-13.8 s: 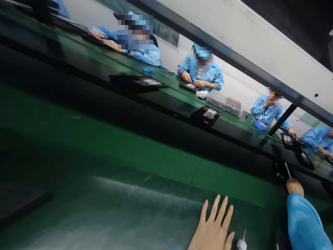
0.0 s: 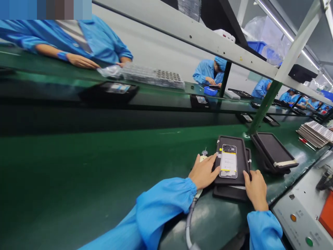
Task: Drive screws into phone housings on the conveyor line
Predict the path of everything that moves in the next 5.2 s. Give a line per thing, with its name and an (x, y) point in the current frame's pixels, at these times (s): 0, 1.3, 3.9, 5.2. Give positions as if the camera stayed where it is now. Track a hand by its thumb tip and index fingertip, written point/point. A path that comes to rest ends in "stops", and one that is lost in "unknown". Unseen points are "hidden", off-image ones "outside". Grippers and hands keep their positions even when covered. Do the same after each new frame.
phone with white battery and yellow tab: (228, 161) (139, 189) (124, 183) hidden
black tray with white tape patch: (232, 160) (142, 188) (146, 188) hidden
left hand: (219, 166)/(218, 153) (110, 211)/(120, 182) (124, 176)/(136, 162) unknown
right hand: (247, 171)/(247, 175) (172, 192)/(181, 192) (174, 196)/(179, 197) unknown

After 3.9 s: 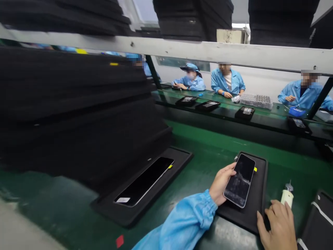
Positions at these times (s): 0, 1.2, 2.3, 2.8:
phone with white battery and yellow tab: (240, 181) (64, 210) (147, 156) (147, 156)
black tray with white tape patch: (247, 191) (74, 216) (150, 153) (150, 153)
left hand: (239, 174)/(243, 164) (47, 220)/(77, 203) (248, 186)/(245, 170) (252, 181)/(256, 167)
right hand: (261, 214)/(263, 218) (124, 210)/(148, 202) (281, 162)/(283, 158) unknown

